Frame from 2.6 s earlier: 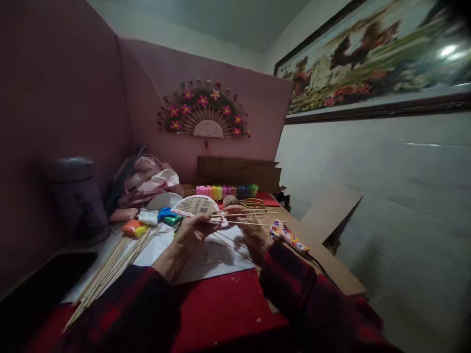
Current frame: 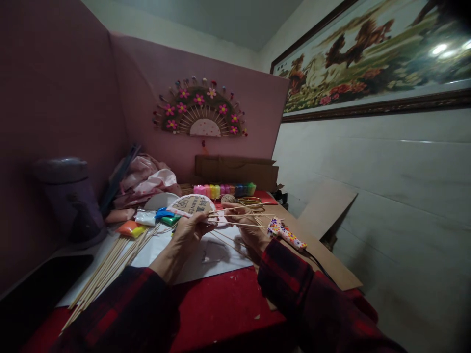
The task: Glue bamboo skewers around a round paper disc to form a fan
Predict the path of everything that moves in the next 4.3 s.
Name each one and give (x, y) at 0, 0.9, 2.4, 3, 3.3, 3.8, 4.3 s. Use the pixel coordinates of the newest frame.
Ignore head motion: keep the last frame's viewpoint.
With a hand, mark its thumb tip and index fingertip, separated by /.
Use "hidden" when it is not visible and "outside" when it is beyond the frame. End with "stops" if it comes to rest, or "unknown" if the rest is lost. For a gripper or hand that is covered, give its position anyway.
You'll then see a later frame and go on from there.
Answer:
half-round paper fan base with skewers: (193, 206) (194, 207) (185, 206) stops
left hand: (208, 214)/(206, 210) (209, 215)/(208, 213) (202, 211)/(198, 207) stops
right hand: (227, 212)/(222, 204) (230, 214)/(223, 208) (219, 221)/(216, 221) (226, 211)/(219, 225) (223, 214)/(218, 224) (217, 224)/(219, 230) (221, 217)/(224, 211)

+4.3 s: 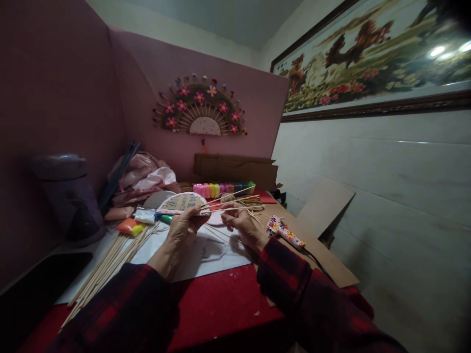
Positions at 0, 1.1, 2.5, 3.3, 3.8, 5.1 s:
right hand: (221, 215)/(224, 210) (221, 234)/(222, 238) (235, 204)/(237, 195) (218, 216)/(221, 216) (218, 214)/(218, 211) (210, 220)/(214, 212)

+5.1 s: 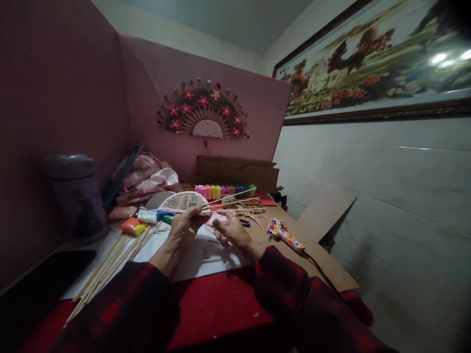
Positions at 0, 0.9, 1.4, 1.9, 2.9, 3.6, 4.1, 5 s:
half-round paper fan base with skewers: (185, 203) (176, 202) (178, 199) (179, 198) (199, 201) (204, 203) stops
floral hot glue gun: (284, 234) (284, 234) (284, 234) (281, 228) (280, 200) (243, 205) stops
left hand: (200, 208)/(197, 205) (194, 206)/(189, 203) (197, 204)/(192, 204) (198, 204)/(193, 203) (215, 212)/(213, 209) (217, 213)/(219, 213) stops

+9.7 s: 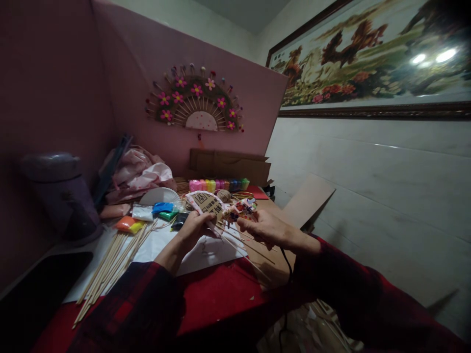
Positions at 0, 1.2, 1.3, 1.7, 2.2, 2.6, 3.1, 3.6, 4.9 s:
half-round paper fan base with skewers: (205, 204) (206, 204) (206, 204) (206, 204) (207, 204) (205, 204) (204, 204) (204, 205) (190, 200)
floral hot glue gun: (244, 209) (244, 208) (244, 208) (246, 207) (252, 204) (246, 209) (246, 209) (247, 207) (267, 219)
left hand: (217, 215)/(217, 212) (218, 216)/(218, 215) (217, 216)/(218, 215) (217, 216)/(217, 213) (216, 215)/(217, 212) (217, 215)/(216, 212) (216, 215)/(216, 209) (216, 215)/(217, 210) (196, 204)/(198, 198)
right hand: (235, 220)/(244, 231) (232, 221)/(249, 228) (233, 220)/(249, 228) (236, 215)/(245, 229) (241, 212)/(246, 224) (236, 215)/(244, 227) (237, 215)/(245, 227) (237, 213)/(245, 226) (269, 222)/(269, 220)

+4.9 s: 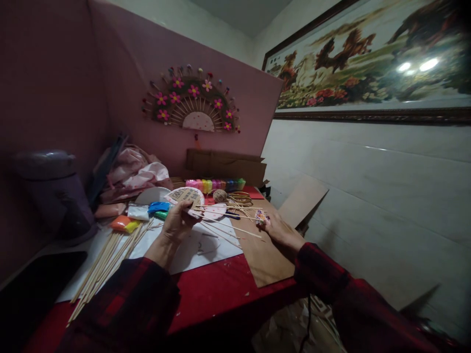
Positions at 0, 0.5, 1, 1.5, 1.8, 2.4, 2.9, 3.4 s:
bamboo skewer: (222, 235) (215, 232) (233, 209) (233, 216) (233, 219) (233, 223) (233, 225) (234, 229)
left hand: (193, 202)/(195, 197) (188, 197)/(194, 195) (186, 196)/(189, 193) (199, 202)/(202, 199) (199, 202)/(203, 201) (201, 204)/(203, 205) (202, 205)/(202, 204) (204, 206)/(205, 204)
right hand: (264, 221)/(264, 219) (225, 240)/(221, 239) (229, 198)/(228, 202) unknown

